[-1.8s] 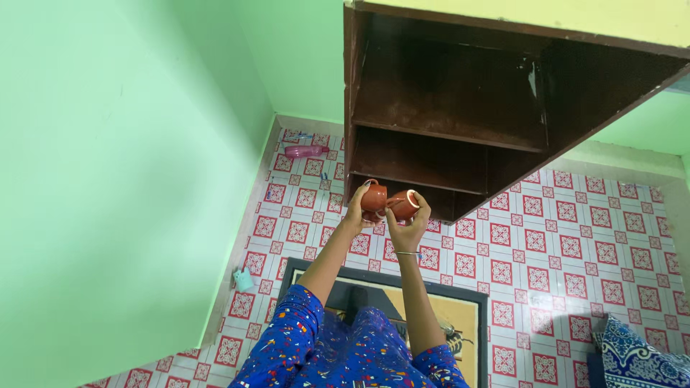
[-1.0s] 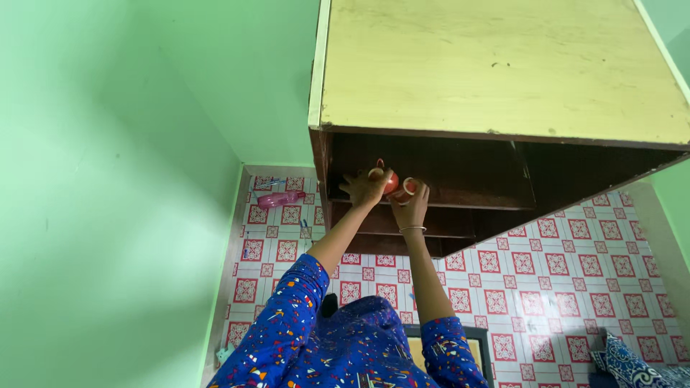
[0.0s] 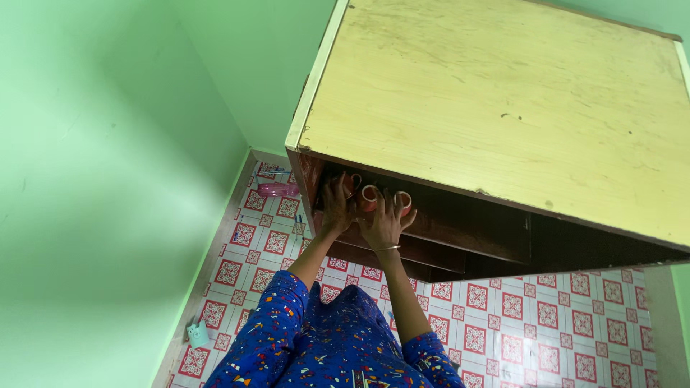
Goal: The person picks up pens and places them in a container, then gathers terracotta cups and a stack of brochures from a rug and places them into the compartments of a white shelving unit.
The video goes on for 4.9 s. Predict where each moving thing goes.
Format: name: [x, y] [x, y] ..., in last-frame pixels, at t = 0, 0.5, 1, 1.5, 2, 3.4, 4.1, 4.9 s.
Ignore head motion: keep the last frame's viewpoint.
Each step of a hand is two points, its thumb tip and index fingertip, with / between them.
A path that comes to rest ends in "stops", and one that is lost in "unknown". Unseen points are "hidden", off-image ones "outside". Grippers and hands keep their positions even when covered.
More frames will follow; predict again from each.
terracotta cup: [369, 198] [375, 180] [375, 178] hidden hidden hidden [370, 136] [370, 136]
terracotta cup: [347, 185] [350, 181] [344, 179] hidden hidden hidden [350, 120] [350, 120]
left hand: [353, 201]/[341, 172] [349, 176]/[343, 178] [352, 193]/[344, 176] [351, 173]/[349, 156] [358, 166]/[353, 154] [349, 224]/[345, 194] outside outside
right hand: [361, 218]/[381, 190] [372, 191]/[387, 172] [367, 186]/[390, 165] [366, 184]/[373, 167] [373, 183]/[383, 164] [350, 189]/[366, 173] outside outside

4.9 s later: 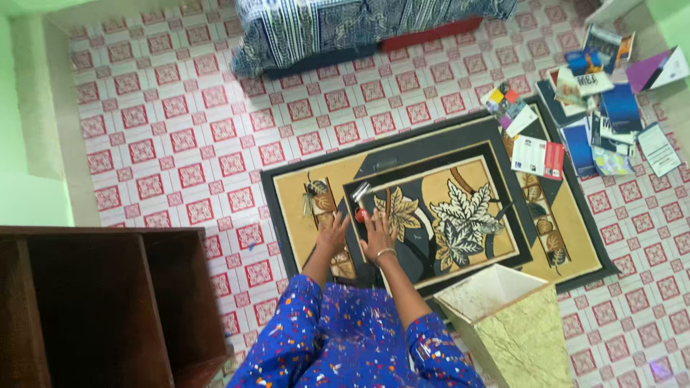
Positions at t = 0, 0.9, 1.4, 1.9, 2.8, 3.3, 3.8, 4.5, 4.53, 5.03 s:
terracotta cup: [360, 216] [364, 211] [366, 208] hidden hidden [299, 232] [227, 316] outside outside outside
clear drinking glass: [360, 192] [360, 192] [360, 191] [284, 201] [273, 205] [263, 238] [182, 325] outside outside hidden
clear drinking glass: [307, 204] [307, 204] [307, 204] [309, 200] [305, 208] [301, 213] [229, 273] outside outside outside
left hand: [344, 240]/[348, 213] [354, 207]/[355, 191] [360, 203]/[352, 190] [289, 200]/[273, 202] [275, 205]/[260, 207] [265, 237]/[249, 243] [167, 330]/[133, 360] outside outside outside
right hand: [361, 244]/[365, 214] [358, 207]/[374, 200] [361, 206]/[378, 208] [304, 214]/[300, 202] [290, 220]/[282, 207] [305, 238]/[287, 219] [240, 322]/[197, 313] outside outside outside

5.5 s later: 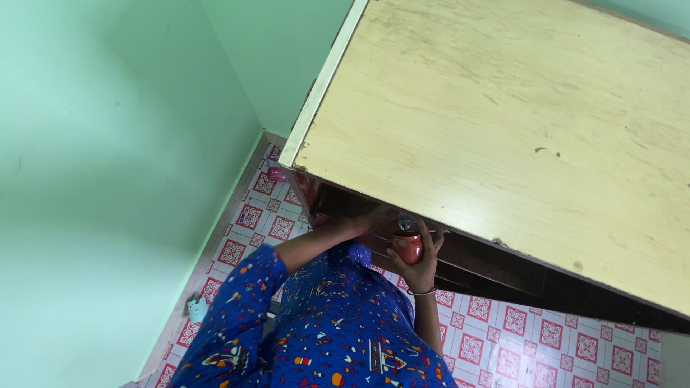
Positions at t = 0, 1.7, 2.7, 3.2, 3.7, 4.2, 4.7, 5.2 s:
terracotta cup: [406, 248] hidden [360, 192] hidden hidden hidden hidden hidden
left hand: [379, 215]/[397, 208] [347, 197]/[347, 177] [319, 343]/[289, 325] outside outside outside outside outside
right hand: [388, 252]/[420, 222] [362, 187]/[372, 177] [307, 315]/[309, 282] outside outside outside outside outside

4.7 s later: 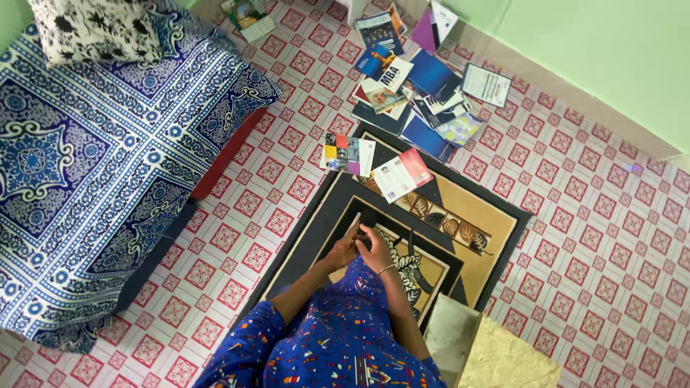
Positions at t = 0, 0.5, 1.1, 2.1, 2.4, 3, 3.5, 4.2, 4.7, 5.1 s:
multicolored collage brochure: [347, 154] [347, 154] [345, 153] [399, 177] [398, 188] [397, 165] [441, 121] [521, 78] [524, 68] [498, 89]
red and white brochure: [402, 175] [402, 175] [402, 175] [428, 179] hidden hidden hidden hidden hidden hidden
left hand: [360, 242]/[361, 223] [358, 155]/[354, 153] [347, 148]/[332, 143] [387, 150]/[376, 140] [402, 161]/[394, 149] [416, 133]/[407, 125] [458, 83]/[451, 86] [553, 37]/[533, 49] [549, 28]/[534, 40] [511, 67]/[503, 75]
right hand: [357, 242]/[362, 225] [372, 137]/[370, 129] [351, 134]/[349, 124] [411, 146]/[414, 155] [411, 166]/[421, 181] [423, 142]/[428, 143] [489, 83]/[497, 79] [572, 25]/[577, 12] [560, 17]/outside [516, 54]/[513, 46]

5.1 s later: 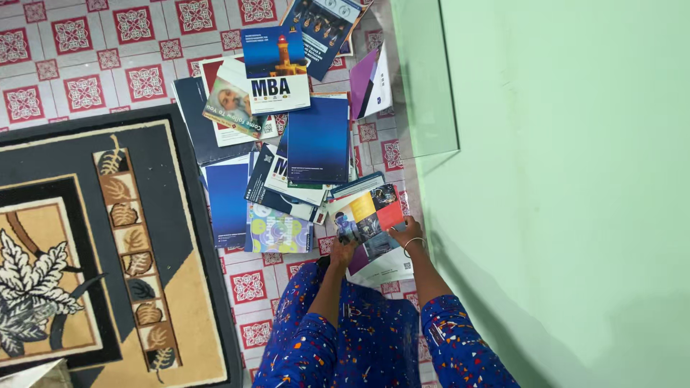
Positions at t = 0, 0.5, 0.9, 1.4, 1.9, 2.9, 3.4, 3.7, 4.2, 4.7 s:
multicolored collage brochure: [373, 234] [364, 217] [352, 206] [309, 154] [334, 112] [223, 145] [225, 166] [229, 167] [199, 175] hidden
white brochure with teal border: [357, 185] [357, 185] [340, 170] hidden hidden hidden hidden hidden hidden hidden
purple and white brochure: [371, 83] [371, 83] [371, 83] [371, 83] [368, 86] [284, 178] [272, 194] [272, 192] [255, 203] [292, 155]
blue brochure: [318, 140] [318, 140] [318, 140] [318, 140] [318, 140] [318, 140] [312, 129] [314, 132] [307, 141] [299, 186]
left hand: [359, 235]/[348, 231] [355, 216]/[331, 219] [332, 214]/[323, 206] [300, 160]/[295, 160] [320, 113]/[314, 114] [248, 193]/[258, 178] [260, 187]/[254, 199] [262, 192]/[257, 202] [244, 202]/[233, 215] [278, 190]/[283, 189]
right hand: [383, 226]/[400, 213] [369, 216]/[390, 194] [365, 206]/[380, 197] [373, 106]/[374, 76] [377, 65]/[365, 34] [312, 146]/[314, 135] [303, 127]/[306, 95] [312, 128]/[318, 89] [322, 125]/[319, 115] [276, 127]/[263, 114]

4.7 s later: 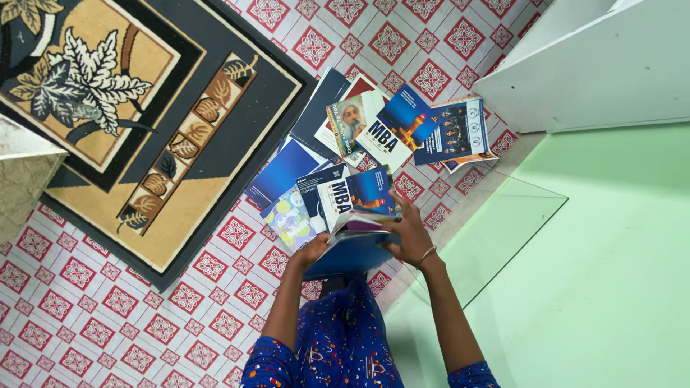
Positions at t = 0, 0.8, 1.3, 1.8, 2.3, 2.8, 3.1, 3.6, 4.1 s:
white brochure with teal border: hidden hidden hidden hidden [298, 115] [284, 138] [286, 136] [284, 137] [251, 115]
blue brochure: [348, 252] [324, 218] [315, 207] [291, 163] [284, 183] hidden hidden hidden hidden
MBA lighthouse brochure: [356, 194] [362, 196] [366, 195] [382, 141] [325, 158] [309, 168] [311, 164] [305, 165] [285, 135]
MBA lighthouse brochure: [397, 128] [397, 128] [397, 128] [397, 128] [397, 128] [397, 128] [396, 125] [323, 135] [258, 166]
navy and white brochure: [315, 189] [315, 189] [315, 189] hidden hidden hidden hidden hidden [324, 215]
left hand: [335, 244]/[338, 243] [318, 225]/[316, 221] [309, 219]/[307, 215] [286, 183]/[279, 178] [294, 189]/[295, 185] [303, 196]/[304, 192] [307, 194]/[305, 197] [308, 191]/[306, 190] [270, 196]/[271, 190]
right hand: [380, 248]/[382, 238] [368, 193]/[364, 169] [369, 198]/[364, 178] [393, 159]/[398, 144] [343, 164]/[343, 146] [341, 178]/[338, 157] [360, 160]/[375, 134] [341, 174]/[332, 167] [340, 182]/[357, 167]

